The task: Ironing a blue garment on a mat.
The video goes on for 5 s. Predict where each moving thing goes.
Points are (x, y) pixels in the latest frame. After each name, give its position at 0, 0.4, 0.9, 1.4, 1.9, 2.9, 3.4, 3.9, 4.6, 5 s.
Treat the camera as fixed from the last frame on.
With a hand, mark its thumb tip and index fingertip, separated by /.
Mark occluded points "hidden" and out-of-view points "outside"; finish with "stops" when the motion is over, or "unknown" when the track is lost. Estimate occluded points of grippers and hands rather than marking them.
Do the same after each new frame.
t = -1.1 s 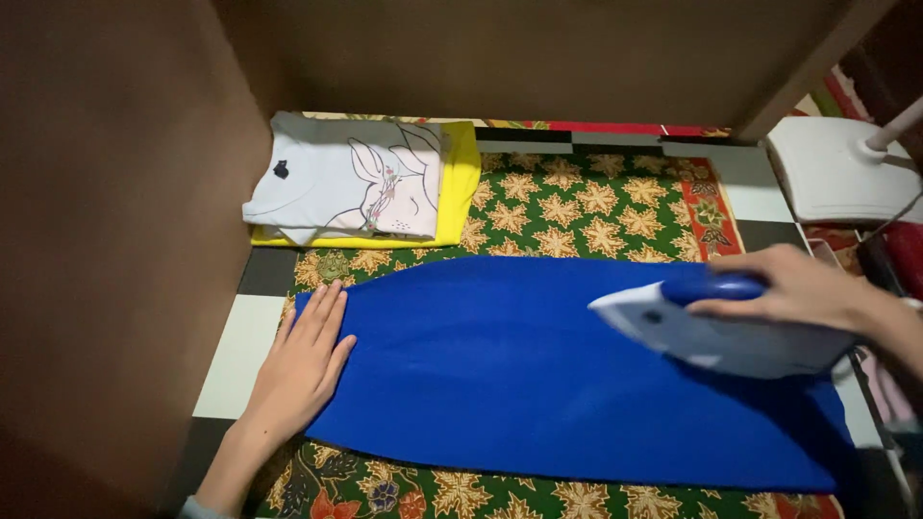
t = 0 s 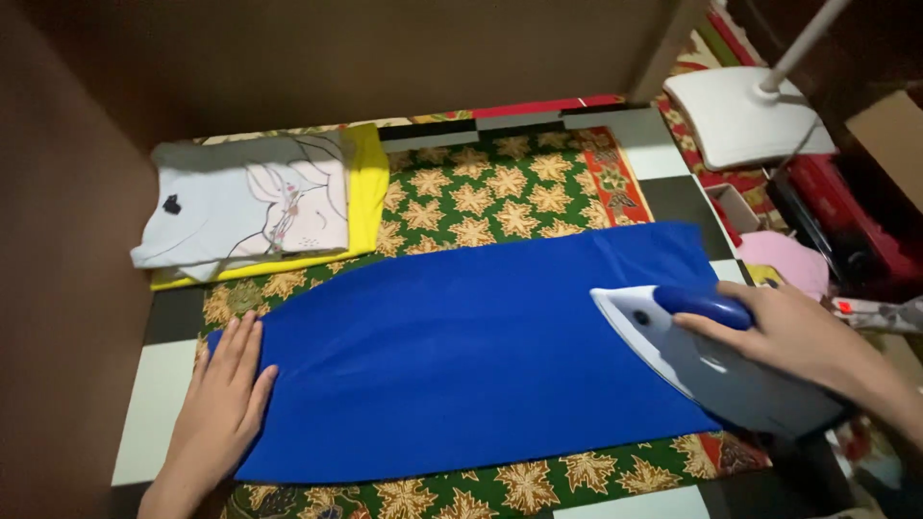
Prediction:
white and blue clothes iron: (714, 355) (626, 302) (702, 278) (650, 368) (642, 401) (570, 417) (437, 422) (331, 424) (286, 365) (352, 323)
left hand: (274, 373)/(256, 324) (275, 372)/(256, 323) (275, 372)/(257, 323) (272, 373)/(256, 326) (273, 373)/(255, 324) (353, 435)/(336, 369) (292, 420)/(274, 360) (227, 408)/(219, 354) (203, 411)/(164, 365) (185, 411)/(163, 365)
right hand: (684, 332)/(703, 327) (595, 285)/(625, 269) (676, 249)/(693, 254) (638, 394)/(638, 354) (628, 439)/(635, 396) (554, 461)/(562, 402) (407, 456)/(435, 399) (276, 453)/(323, 394) (203, 363)/(254, 320) (272, 315)/(320, 282)

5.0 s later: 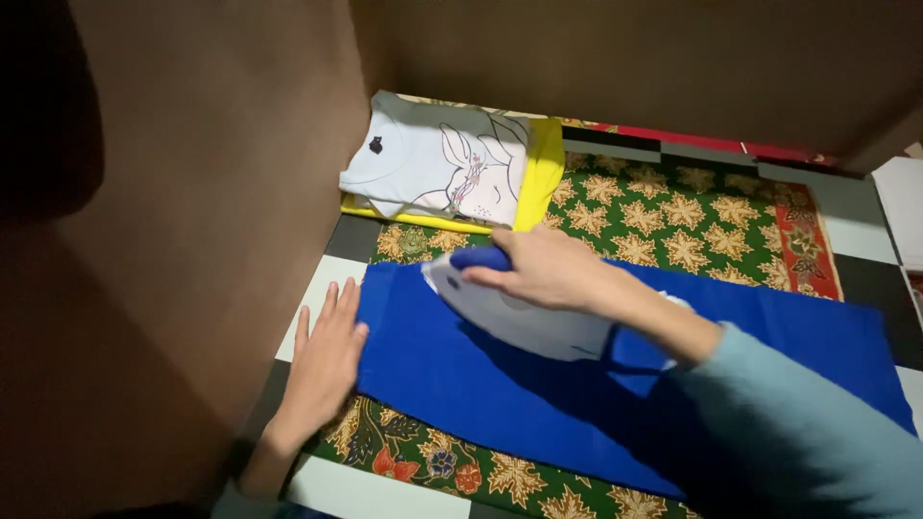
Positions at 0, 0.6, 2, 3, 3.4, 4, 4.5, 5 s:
white and blue clothes iron: (522, 303) (410, 340) (517, 402) (686, 396) (866, 346) (764, 448) (906, 496) outside
left hand: (356, 327)/(347, 283) (271, 305)/(300, 278) (418, 321)/(422, 275) (545, 322)/(552, 271) stops
right hand: (463, 272)/(499, 256) (340, 331)/(381, 298) (468, 401)/(507, 365) (655, 397)/(675, 362) (844, 319)/(871, 325) (750, 482)/(753, 439) (887, 509)/(883, 490) outside

